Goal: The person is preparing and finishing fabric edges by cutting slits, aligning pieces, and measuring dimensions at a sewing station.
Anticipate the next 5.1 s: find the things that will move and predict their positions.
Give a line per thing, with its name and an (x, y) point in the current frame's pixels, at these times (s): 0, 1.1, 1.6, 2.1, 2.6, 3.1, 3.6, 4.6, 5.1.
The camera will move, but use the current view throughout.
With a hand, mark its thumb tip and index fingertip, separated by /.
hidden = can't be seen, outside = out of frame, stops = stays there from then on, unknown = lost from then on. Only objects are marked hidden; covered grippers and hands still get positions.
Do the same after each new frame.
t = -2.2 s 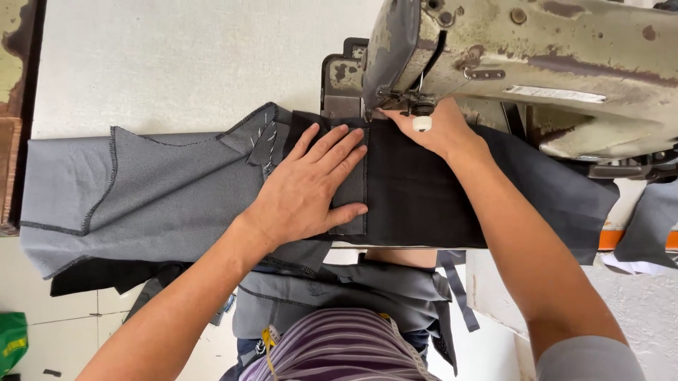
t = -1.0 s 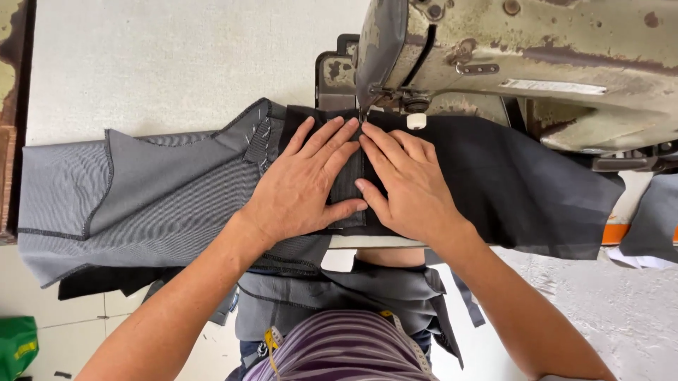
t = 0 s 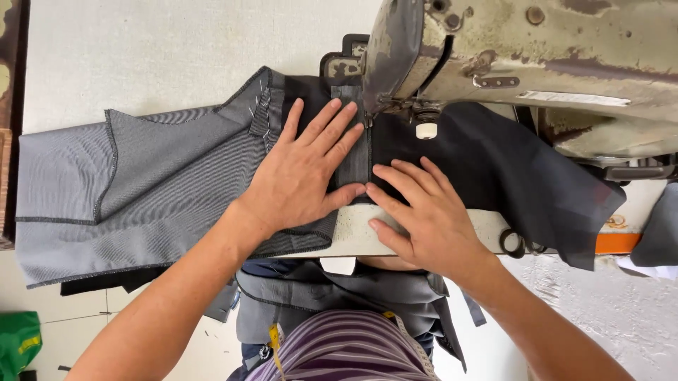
gray trouser panel with black pocket lining: (312, 164) (291, 99) (291, 81) (254, 67) (216, 81) (203, 88) (162, 63) (205, 192) (202, 197)
metal tailor's scissors: (519, 241) (519, 241) (519, 241) (519, 241) (483, 244) (315, 247) (444, 328) (341, 281) (417, 216)
left hand: (367, 191)/(362, 123) (365, 116)/(360, 51) (392, 79)/(400, 13) (365, 51)/outside (271, 47)/(259, 14) (268, 66)/(255, 36) (199, 47)/(137, 8) (287, 254)/(265, 239) (285, 257)/(265, 241)
right hand: (371, 221)/(369, 188) (573, 137)/(586, 98) unknown

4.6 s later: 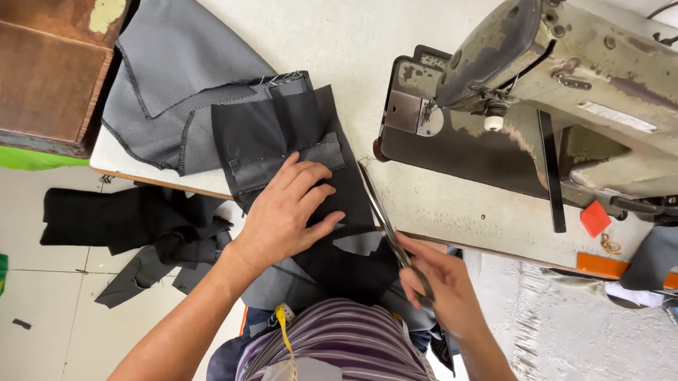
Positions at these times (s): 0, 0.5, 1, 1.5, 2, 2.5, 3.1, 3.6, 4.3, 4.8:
gray trouser panel with black pocket lining: (270, 148) (267, 151) (272, 172) (163, 347) (267, 255) (326, 203) (330, 151) (340, 149) (357, 147) (357, 147)
metal tailor's scissors: (394, 241) (456, 206) (546, 196) stops
yellow measuring tape: (285, 330) (285, 330) (285, 330) (285, 330) (285, 330) (285, 330) (285, 330) (285, 330) (273, 352) (353, 241)
left hand: (344, 212)/(330, 194) (343, 214)/(330, 196) (204, 160)/(183, 160) outside unknown
right hand: (404, 271)/(396, 233) (463, 252)/(466, 214) (348, 151)/(349, 110) (289, 376)/(309, 332) unknown

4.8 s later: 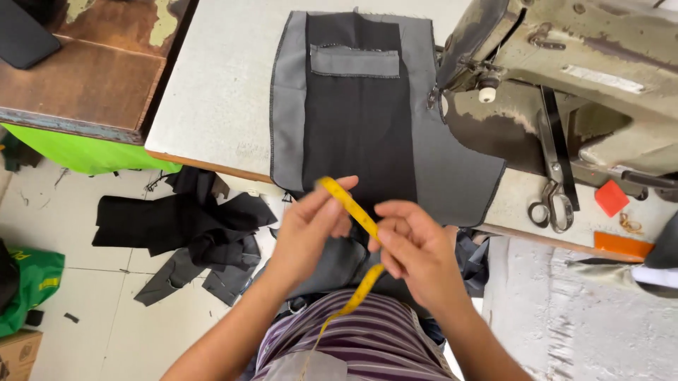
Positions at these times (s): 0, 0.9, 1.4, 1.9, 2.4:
yellow measuring tape: (366, 224) (334, 206) (332, 200) (337, 193) (341, 177)
red tailor's chalk: (611, 198) (615, 196) (591, 211) (385, 117) (374, 33)
left hand: (334, 205)/(353, 180) (356, 120)/(350, 126) (349, 66)/(336, 77) (348, 68)/(344, 55) (338, 75)/(345, 61)
right hand: (384, 230)/(373, 211) (601, 202)/(634, 202) (590, 213)/(608, 213) (383, 118)/(389, 120) (381, 28)/(374, 40)

